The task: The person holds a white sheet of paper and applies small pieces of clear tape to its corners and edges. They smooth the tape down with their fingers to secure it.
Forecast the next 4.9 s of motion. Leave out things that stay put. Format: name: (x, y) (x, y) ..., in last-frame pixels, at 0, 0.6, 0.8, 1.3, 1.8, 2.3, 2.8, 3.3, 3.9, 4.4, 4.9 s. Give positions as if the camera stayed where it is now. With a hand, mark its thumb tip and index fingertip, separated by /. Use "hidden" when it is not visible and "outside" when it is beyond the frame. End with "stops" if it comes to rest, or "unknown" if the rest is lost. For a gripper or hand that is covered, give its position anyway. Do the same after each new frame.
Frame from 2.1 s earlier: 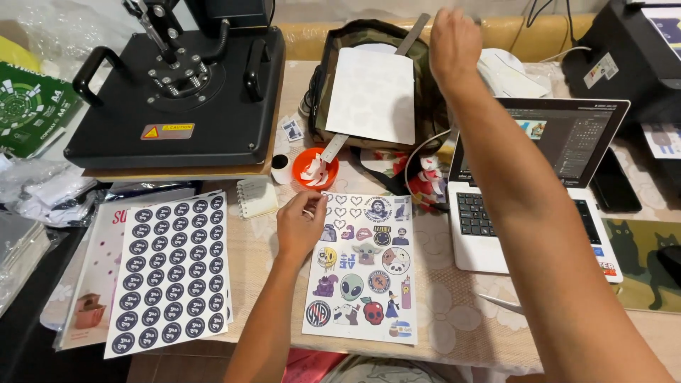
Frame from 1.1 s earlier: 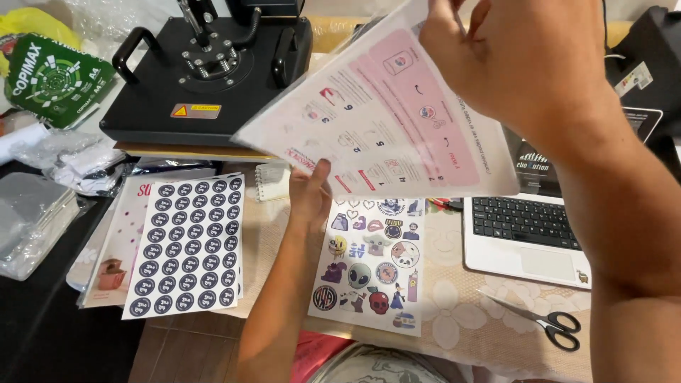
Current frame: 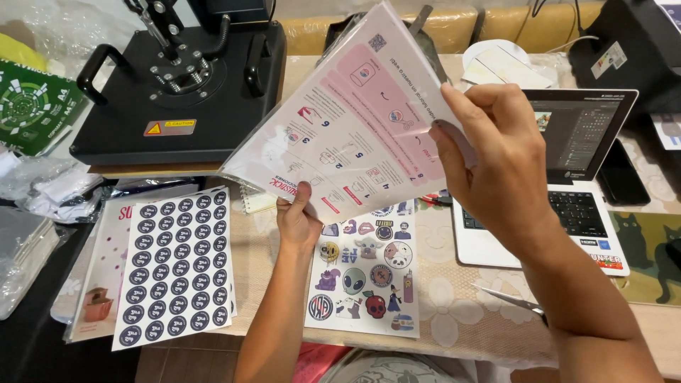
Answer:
Sublistick paper pack in clear plastic: (351, 128) (347, 131) (347, 134) (348, 136) (332, 142) (349, 143) (355, 150) (350, 193) (352, 193) (352, 202) (364, 221)
left hand: (303, 187)/(295, 173) (296, 189)/(279, 166) (295, 191)/(279, 165) (295, 187)/(290, 182) (294, 183)/(288, 169) (304, 183)/(296, 172) (313, 178)/(299, 185) (334, 182)/(364, 175) (295, 203)/(355, 174) (287, 206)/(347, 183) (328, 211)/(343, 194)
right hand: (442, 124)/(447, 87) (432, 127)/(446, 100) (429, 134)/(445, 102) (419, 133)/(440, 93) (402, 139)/(421, 98) (423, 133)/(446, 114) (422, 132)/(432, 118) (399, 207)/(374, 202) (412, 186)/(385, 195) (397, 193)/(386, 202) (404, 229)/(399, 234)

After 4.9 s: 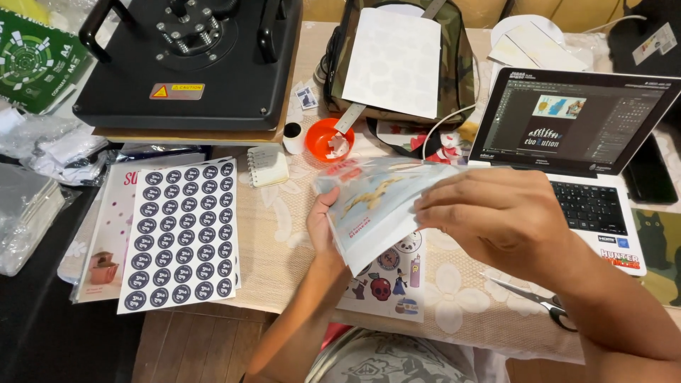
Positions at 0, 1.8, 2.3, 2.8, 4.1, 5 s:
Sublistick paper pack in clear plastic: (378, 204) outside (488, 51) stops
glossy white sheet with watermarked back: hidden hidden hidden outside (414, 156) (390, 128)
left hand: (339, 190)/(355, 174) outside (479, 50)/(464, 48) (468, 47)/(464, 45) (354, 173)/(355, 151) (338, 154)/(332, 147)

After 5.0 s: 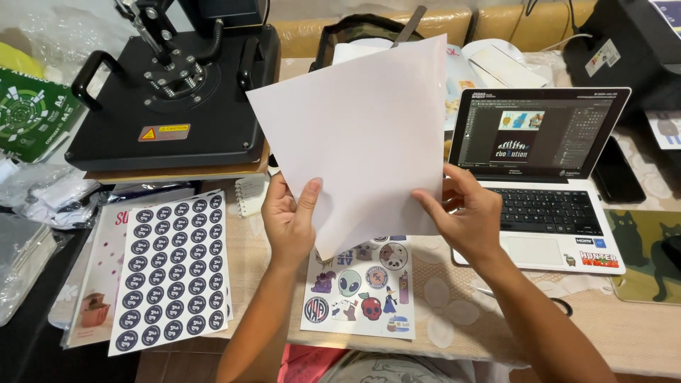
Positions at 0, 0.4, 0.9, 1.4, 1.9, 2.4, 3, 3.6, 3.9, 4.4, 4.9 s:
glossy white sheet with watermarked back: (360, 149) (344, 158) (259, 228) (334, 257) (344, 258) (357, 255) (376, 226) (383, 183) (382, 185) (383, 186) (378, 157)
sheet printed with colorful cartoon designs: (360, 283) (360, 283) (360, 283) (360, 283) (360, 283) (362, 259) (376, 230) hidden hidden hidden hidden
left hand: (313, 176)/(307, 170) (297, 169)/(289, 155) (244, 217)/(252, 191) (400, 238)/(385, 222) (302, 228)/(291, 225) (312, 232)/(304, 222) (316, 219)/(312, 208) (316, 201)/(308, 186) (318, 200)/(315, 191) (324, 203)/(322, 199) (317, 166)/(313, 168)
right hand: (418, 196)/(438, 165) (418, 202)/(420, 173) (399, 241)/(410, 202) (405, 236)/(397, 216) (400, 237)/(398, 223) (406, 236)/(408, 220) (431, 213)/(433, 195) (440, 198)/(454, 183) (440, 198)/(455, 185) (440, 201)/(450, 185) (445, 167)/(455, 137)

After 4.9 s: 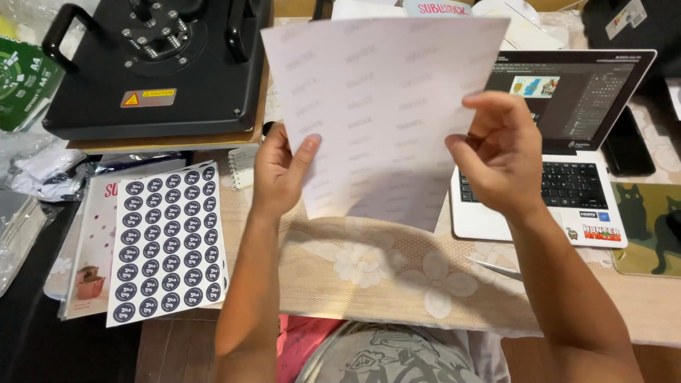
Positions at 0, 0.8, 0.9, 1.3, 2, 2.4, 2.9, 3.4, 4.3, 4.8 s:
glossy white sheet with watermarked back: (381, 122) (320, 95) (319, 96) (324, 103) (331, 95) (359, 93) hidden hidden hidden hidden
sheet printed with colorful cartoon designs: hidden hidden hidden hidden hidden hidden (345, 154) (366, 144) (396, 147) (388, 140)
left hand: (315, 132)/(311, 134) (256, 96)/(257, 99) (251, 101)/(254, 103) (258, 102)/(263, 100) (262, 119)/(266, 97) (308, 124)/(297, 116) (310, 155)/(333, 146) (341, 184)/(359, 172) (362, 162)/(354, 158) (348, 156)/(342, 153)
right hand: (453, 135)/(467, 100) (425, 166)/(446, 116) (422, 180)/(441, 131) (428, 206)/(443, 171) (453, 187)/(465, 167) (475, 158)/(483, 148) (368, 280)/(365, 264) (417, 174)/(478, 102) (425, 153)/(453, 139) (411, 169)/(436, 145)

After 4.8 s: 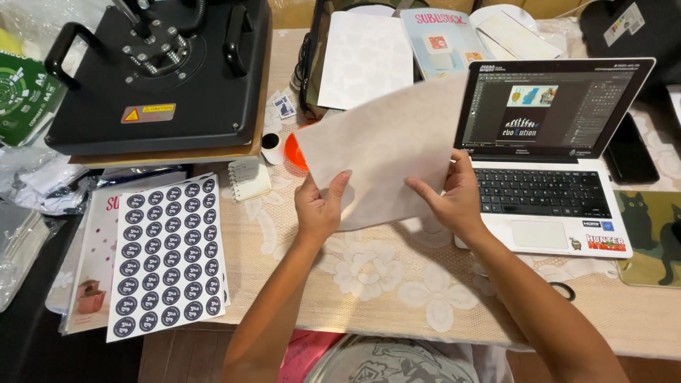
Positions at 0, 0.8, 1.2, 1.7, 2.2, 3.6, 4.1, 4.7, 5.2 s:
sheet printed with colorful cartoon designs: (385, 154) (354, 127) (350, 101) (359, 148) (377, 233) (377, 236) (370, 244) stops
left hand: (346, 170)/(340, 166) (316, 136)/(315, 143) (292, 106)/(295, 100) (302, 84)/(281, 56) (330, 175)/(332, 161) (327, 178)/(327, 164) (317, 196)/(314, 182) (306, 197)/(312, 188) (308, 193)/(309, 186)
right hand: (410, 181)/(435, 157) (418, 187)/(410, 168) (405, 184)/(402, 146) (422, 218)/(412, 171) (430, 292)/(424, 253) (422, 318)/(428, 281) (424, 316)/(426, 292) (444, 304)/(446, 297) (441, 310)/(439, 298)

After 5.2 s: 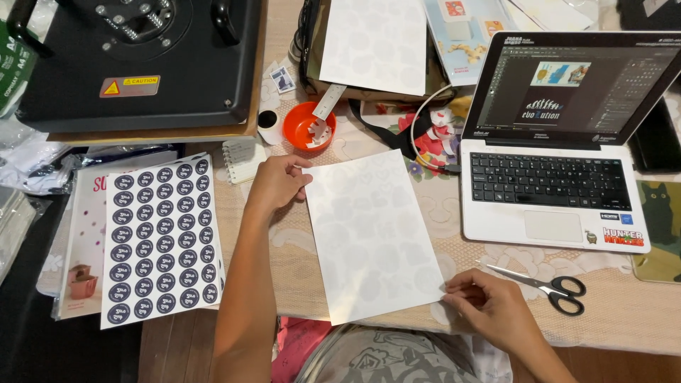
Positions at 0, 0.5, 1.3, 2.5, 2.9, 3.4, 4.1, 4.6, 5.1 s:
small piece of tape: hidden hidden hidden hidden hidden (310, 122) (399, 161) (407, 164) (416, 162)
left hand: (310, 177)/(311, 170) (310, 178)/(308, 171) (307, 137)/(303, 135) (311, 136)/(313, 129) (302, 113)/(307, 110) (306, 123)/(305, 124) (391, 166)/(406, 159) (396, 166)/(413, 164) (398, 165)/(411, 157)
right hand: (447, 302)/(445, 290) (433, 280)/(428, 254) (363, 223)/(357, 212) (364, 223)/(357, 212) (379, 167)/(369, 148) (380, 156)/(372, 133) (414, 161)/(405, 161) (418, 166)/(410, 165) (421, 167)/(424, 161)

